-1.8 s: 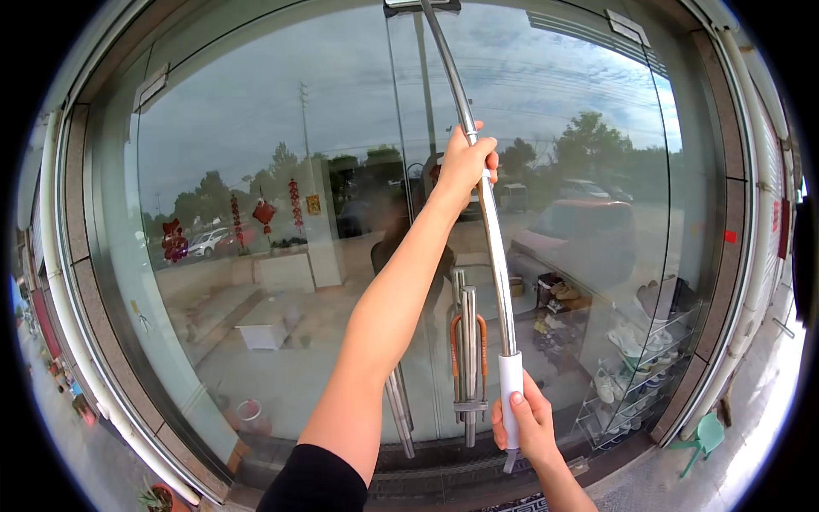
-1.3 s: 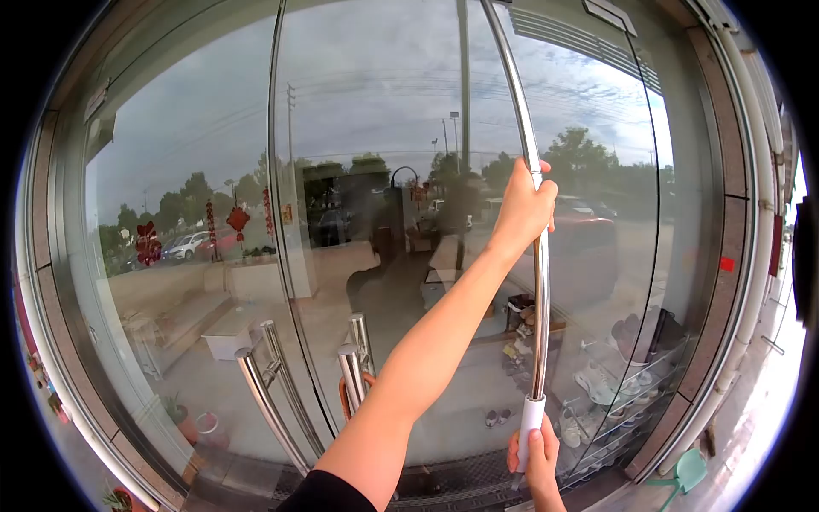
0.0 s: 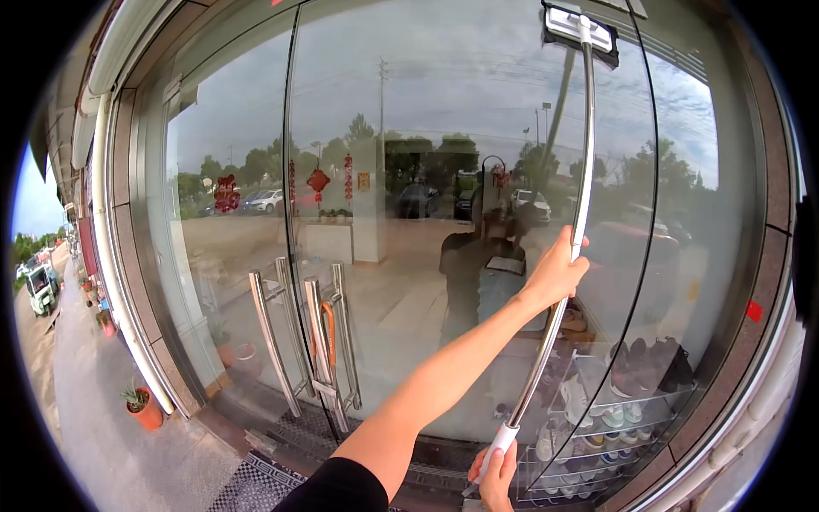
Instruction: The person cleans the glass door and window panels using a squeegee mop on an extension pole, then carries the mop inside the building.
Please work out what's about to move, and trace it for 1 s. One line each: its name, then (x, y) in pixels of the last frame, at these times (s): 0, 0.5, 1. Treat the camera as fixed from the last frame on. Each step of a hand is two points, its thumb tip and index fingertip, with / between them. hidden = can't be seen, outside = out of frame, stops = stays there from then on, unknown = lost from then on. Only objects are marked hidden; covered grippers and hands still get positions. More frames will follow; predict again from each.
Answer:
squeegee mop with metal pole and dark cloth: (578, 237) (547, 276) (419, 283)
left hand: (580, 260)/(578, 244) (553, 296)/(552, 284) (448, 303)/(444, 290)
right hand: (498, 448)/(495, 437) (519, 458)/(516, 456) (491, 453)/(498, 446)

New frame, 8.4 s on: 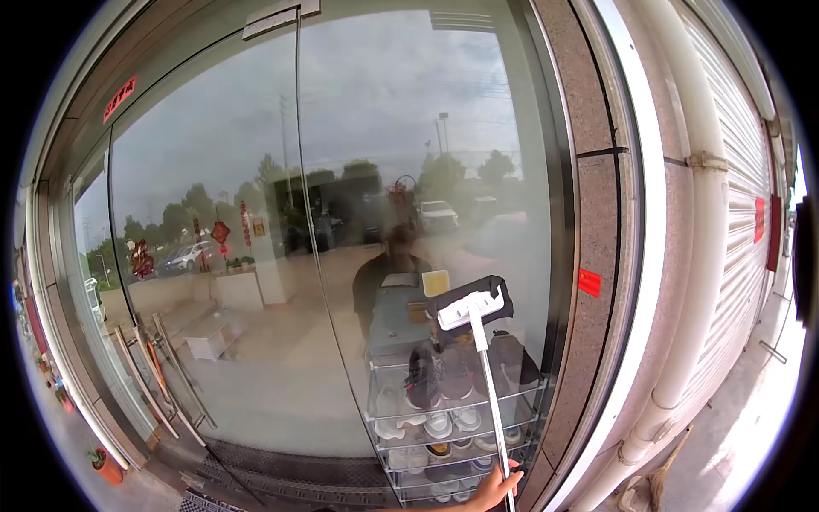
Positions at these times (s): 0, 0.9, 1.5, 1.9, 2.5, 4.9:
squeegee mop with metal pole and dark cloth: hidden (540, 432) (546, 427) (536, 500) outside (413, 510)

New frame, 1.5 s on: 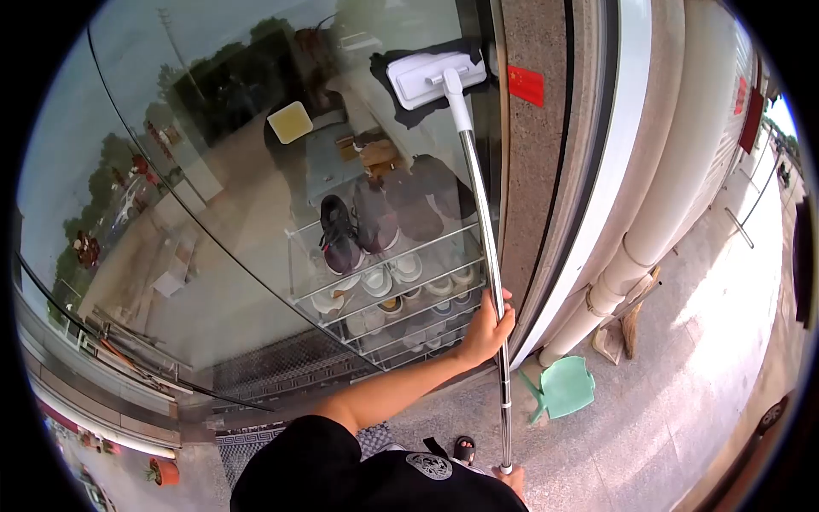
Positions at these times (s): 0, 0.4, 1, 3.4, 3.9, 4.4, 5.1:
squeegee mop with metal pole and dark cloth: (494, 282) (499, 366) (484, 377) (368, 400) (247, 312) (402, 433) (367, 390)
left hand: (511, 313)/(505, 298) (509, 379)/(502, 375) (497, 387)/(488, 378) (358, 409)/(346, 401) (220, 305)/(210, 293) (402, 434)/(398, 430) (389, 414)/(382, 407)
right hand: (494, 470)/(498, 474) (497, 505)/(501, 507) outside outside (382, 485)/(392, 485) outside outside

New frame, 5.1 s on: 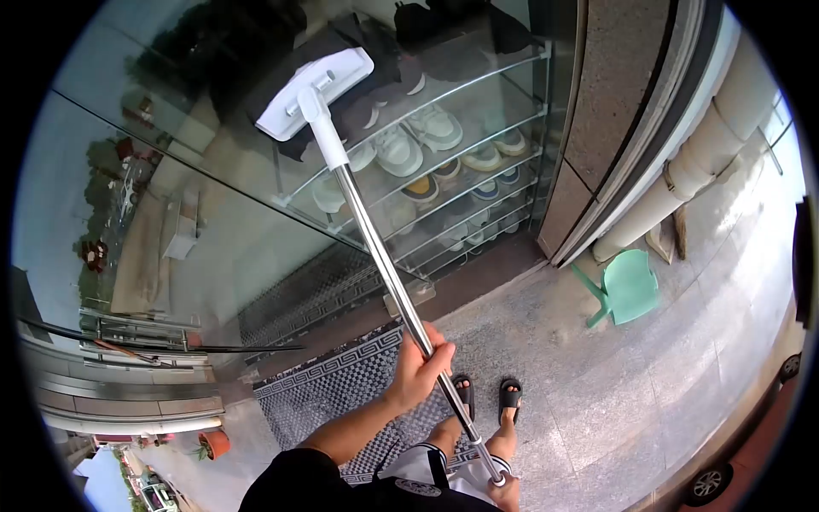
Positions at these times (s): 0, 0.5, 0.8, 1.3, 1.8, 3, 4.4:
squeegee mop with metal pole and dark cloth: (407, 314) (470, 324) (489, 320) (457, 288) (515, 280) (500, 140) (467, 282)
left hand: (451, 355)/(439, 345) (510, 340)/(501, 331) (498, 327)/(495, 328) (521, 316)/(509, 305) (563, 299)/(558, 281) (614, 150)/(609, 120) (478, 323)/(456, 311)
right hand: (490, 476)/(494, 476) (521, 497)/(525, 498) (518, 475)/(526, 474) (531, 460)/(534, 462) (543, 476)/(546, 477) (557, 412)/(562, 415) (542, 452)/(549, 450)

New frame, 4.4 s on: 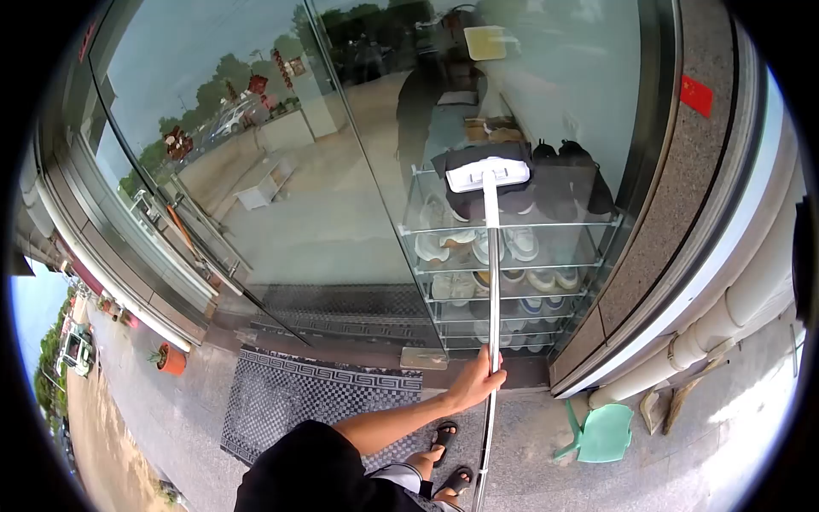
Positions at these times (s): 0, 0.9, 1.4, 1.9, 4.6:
squeegee mop with metal pole and dark cloth: (494, 346) (324, 222) (209, 130) hidden hidden

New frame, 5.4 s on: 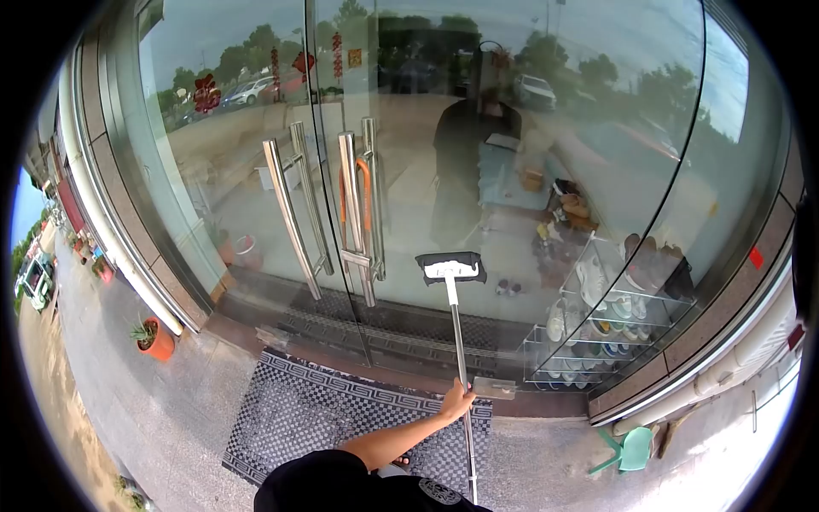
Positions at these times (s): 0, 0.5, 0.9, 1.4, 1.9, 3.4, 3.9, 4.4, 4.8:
squeegee mop with metal pole and dark cloth: hidden (409, 105) (447, 306) (404, 401) (386, 404) (427, 414) (473, 376) (461, 419) (430, 412)

